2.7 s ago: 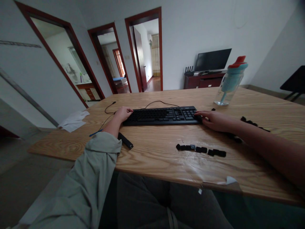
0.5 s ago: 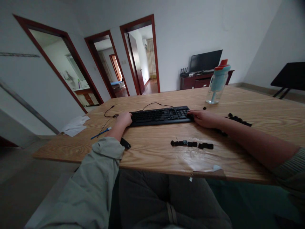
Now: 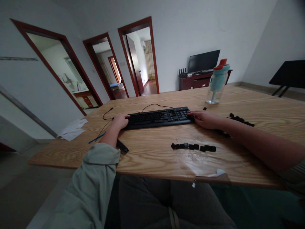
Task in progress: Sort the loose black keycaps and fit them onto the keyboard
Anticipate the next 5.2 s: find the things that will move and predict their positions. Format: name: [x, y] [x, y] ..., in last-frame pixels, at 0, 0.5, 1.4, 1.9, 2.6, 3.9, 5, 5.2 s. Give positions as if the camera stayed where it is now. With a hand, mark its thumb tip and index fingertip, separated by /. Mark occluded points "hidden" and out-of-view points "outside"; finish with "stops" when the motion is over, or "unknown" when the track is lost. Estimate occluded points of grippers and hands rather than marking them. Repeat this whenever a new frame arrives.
black keycap: [173, 146] [173, 146] [148, 113] [131, 115] [130, 116] [130, 116] hidden hidden
left hand: [126, 120]/[130, 117] [127, 119]/[131, 117] [147, 116]/[149, 113] [132, 116]/[132, 115] [132, 117]/[132, 116] [131, 117]/[132, 117] [136, 119]/[136, 119] [132, 118]/[133, 119]

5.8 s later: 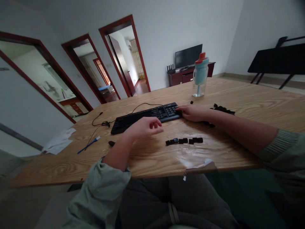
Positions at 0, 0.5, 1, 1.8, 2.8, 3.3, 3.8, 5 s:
black keycap: [168, 143] [156, 129] [124, 117] [124, 118] [124, 119] hidden hidden hidden
left hand: [162, 131]/[160, 129] [157, 132]/[157, 131] [125, 118]/[124, 118] [125, 119]/[125, 118] [123, 120]/[125, 118] [123, 121]/[126, 120] [125, 122]/[126, 121] [126, 122]/[129, 121]

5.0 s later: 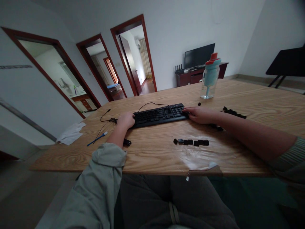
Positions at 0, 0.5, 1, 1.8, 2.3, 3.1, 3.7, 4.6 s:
black keycap: [175, 141] [177, 141] [140, 110] [134, 116] [123, 110] [132, 115] stops
left hand: [133, 119]/[135, 118] [176, 145]/[180, 141] [141, 113]/[142, 110] [135, 117]/[136, 115] [123, 112]/[123, 109] [132, 117]/[133, 116] [133, 117]/[135, 112] [134, 116]/[135, 116]

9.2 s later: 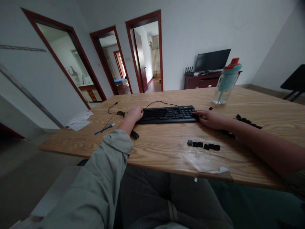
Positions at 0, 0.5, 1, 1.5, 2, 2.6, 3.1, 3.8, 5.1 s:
shiny black keycap: [190, 142] [190, 142] [190, 142] [190, 142] [190, 142] [190, 142] [190, 142] [153, 109] [145, 110]
left hand: [144, 113]/[144, 114] [144, 112]/[144, 113] [142, 113]/[144, 112] [142, 112]/[144, 112] [143, 114]/[144, 113] [139, 113]/[142, 111] [187, 133]/[189, 130] [156, 112]/[156, 111] [146, 111]/[146, 111]

